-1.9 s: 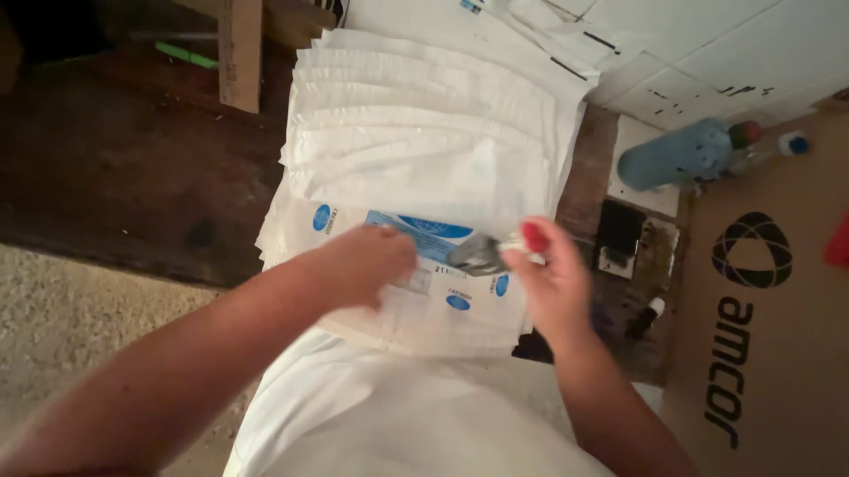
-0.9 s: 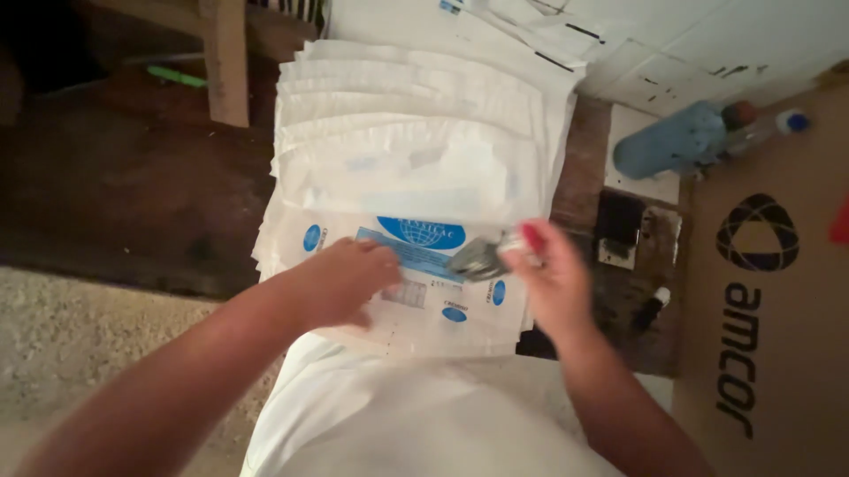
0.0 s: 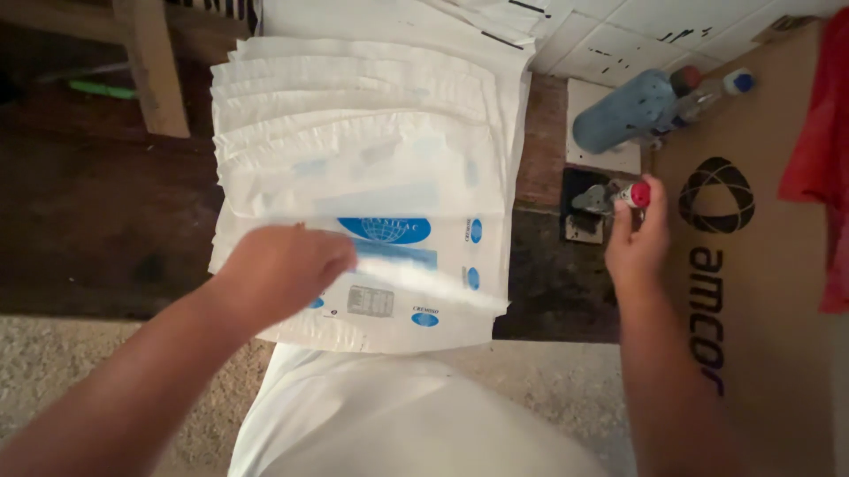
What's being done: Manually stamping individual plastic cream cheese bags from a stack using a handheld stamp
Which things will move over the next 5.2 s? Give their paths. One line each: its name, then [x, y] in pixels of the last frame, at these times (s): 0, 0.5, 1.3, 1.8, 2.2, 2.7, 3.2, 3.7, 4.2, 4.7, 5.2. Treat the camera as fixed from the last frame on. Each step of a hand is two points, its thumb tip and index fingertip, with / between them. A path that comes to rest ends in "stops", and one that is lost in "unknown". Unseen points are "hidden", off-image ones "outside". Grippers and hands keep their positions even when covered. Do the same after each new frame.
red-handled metal stamp: [610, 197] [470, 277] [551, 295] [426, 291] [618, 196] [602, 198] [602, 193] [439, 239] [473, 268] [437, 207] [625, 186]
white plastic bag with blue print: [365, 242] [353, 179] hidden hidden hidden hidden hidden hidden hidden hidden hidden
white plastic bag with blue print: [369, 305] [369, 305] [358, 226] [358, 189] [358, 189] hidden hidden hidden hidden hidden hidden
white plastic bag with blue print: hidden hidden [347, 284] [347, 284] [354, 268] [367, 193] [348, 174] [348, 174] [348, 174] hidden hidden
white plastic bag with blue print: hidden hidden hidden hidden hidden [370, 255] [370, 255] [370, 255] [372, 210] [370, 169] [370, 169]
left hand: [341, 260]/[336, 271] [368, 237]/[358, 154] [330, 221]/[340, 227] [342, 334]/[364, 305] [340, 329]/[333, 325] [315, 143]/[308, 118] [343, 304]/[368, 271] [331, 298]/[346, 276] [339, 206]/[338, 213] [378, 228]/[383, 205] [345, 272]/[353, 251]
right hand: [624, 201]/[648, 176] [482, 283]/[499, 251] [577, 310]/[576, 264] [434, 298]/[445, 264] [639, 205]/[666, 177] [617, 201]/[636, 175] [604, 197]/[636, 171] [445, 250]/[461, 213] [485, 278]/[509, 238] [439, 209]/[455, 175] [636, 189]/[663, 160]

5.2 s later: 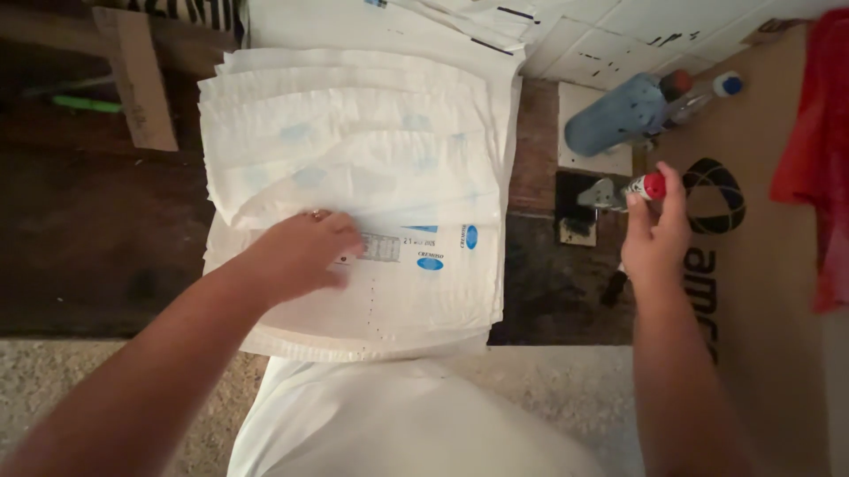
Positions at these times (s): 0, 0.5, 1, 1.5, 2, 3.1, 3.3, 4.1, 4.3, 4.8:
red-handled metal stamp: [621, 192] [605, 197] [493, 236] [501, 219] [434, 233] [601, 194] [610, 191] [489, 228] [527, 246] [474, 274]
white plastic bag with blue print: [374, 244] [372, 238] [376, 190] [385, 183] hidden hidden hidden hidden hidden hidden
white plastic bag with blue print: hidden hidden [374, 246] [373, 241] [367, 216] hidden hidden hidden hidden hidden
white plastic bag with blue print: hidden hidden hidden hidden [379, 269] [377, 182] [367, 177] [367, 177] [367, 177] hidden
white plastic bag with blue print: hidden hidden hidden hidden hidden [377, 251] [377, 251] [369, 253] [367, 253] [372, 188]
left hand: [341, 280]/[349, 258] [352, 247]/[346, 248] [362, 247]/[374, 187] [353, 258]/[354, 254] [355, 287]/[373, 265] [387, 226]/[377, 177] [376, 272]/[397, 216] [341, 312]/[354, 286] [352, 299]/[352, 293] [332, 170]/[321, 170]
right hand: [632, 195]/[659, 166] [616, 201]/[640, 174] [507, 241]/[534, 203] [509, 229]/[535, 190] [438, 242]/[456, 206] [610, 196]/[635, 172] [622, 194]/[650, 170] [499, 233]/[518, 197] [545, 249]/[565, 212] [478, 286]/[505, 249]

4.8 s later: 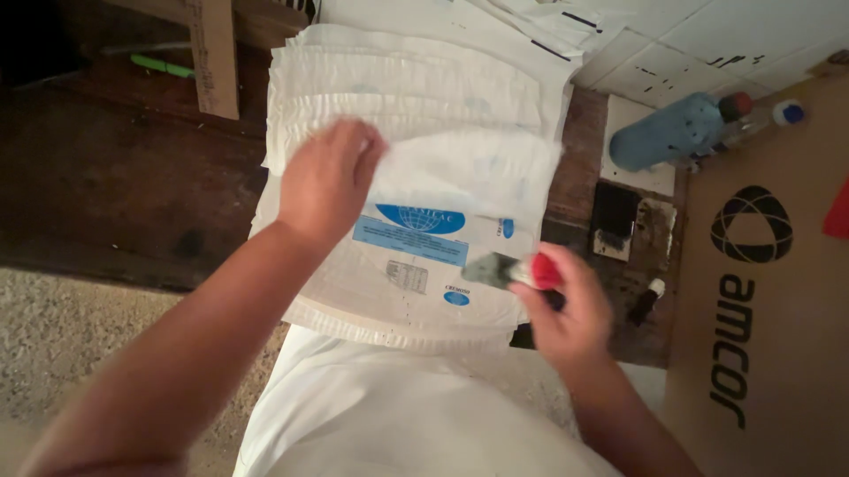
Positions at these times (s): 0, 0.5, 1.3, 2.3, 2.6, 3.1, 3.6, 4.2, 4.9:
red-handled metal stamp: [511, 270] [487, 243] [685, 223] [648, 212] [580, 235] [592, 263] [488, 213] [551, 185] [480, 199]
white plastic bag with blue print: [418, 175] [410, 157] [410, 157] [410, 157] [410, 157] [410, 157] hidden hidden hidden
white plastic bag with blue print: [405, 245] [405, 245] [404, 230] [403, 229] [403, 236] [407, 235] [426, 146] [408, 146] hidden
white plastic bag with blue print: hidden hidden hidden hidden hidden hidden [420, 218] [412, 215] [420, 154]
left hand: [384, 153]/[373, 152] [381, 279]/[397, 246] [395, 242]/[394, 212] [385, 279]/[399, 269] [377, 296]/[401, 266] [413, 266]/[419, 258] [416, 92]/[425, 95] [396, 236]/[408, 221] [416, 144]/[406, 146]
right hand: [513, 282]/[545, 249] [494, 245]/[516, 212] [703, 232]/[733, 210] [666, 217]/[702, 189] [598, 245]/[630, 202] [615, 275]/[656, 242] [493, 227]/[511, 195] [566, 184]/[593, 156] [484, 209]/[511, 179]

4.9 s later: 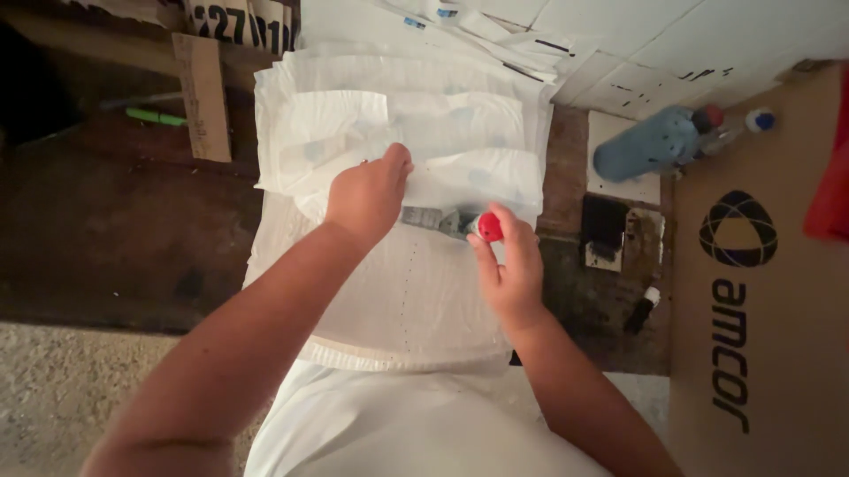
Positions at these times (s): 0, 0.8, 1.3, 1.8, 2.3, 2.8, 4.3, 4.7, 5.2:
red-handled metal stamp: [468, 225] [593, 188] [638, 229] [639, 208] [482, 205] [483, 223] [661, 219] [633, 233] [644, 209]
white plastic bag with blue print: [409, 183] [412, 149] hidden hidden hidden hidden hidden hidden hidden
white plastic bag with blue print: [411, 223] [418, 213] [424, 196] [418, 180] [414, 166] hidden hidden hidden hidden
white plastic bag with blue print: hidden hidden [420, 226] [420, 226] [420, 226] [416, 188] [418, 199] [418, 199] hidden
white plastic bag with blue print: hidden hidden hidden hidden hidden [416, 237] [416, 237] [417, 235] [413, 196]
left hand: [403, 173]/[394, 175] [406, 233]/[410, 222] [406, 206]/[402, 209] [408, 183]/[395, 186] [403, 248]/[413, 229] [416, 190]/[409, 189] [391, 280]/[412, 243] [402, 238]/[399, 240] [406, 203]/[398, 205]
right hand: [472, 234]/[497, 205] [607, 194]/[639, 165] [648, 236]/[673, 211] [647, 212]/[675, 187] [482, 207]/[503, 175] [485, 232]/[508, 200] [672, 224]/[705, 200] [641, 240]/[667, 215] [654, 212]/[682, 188]

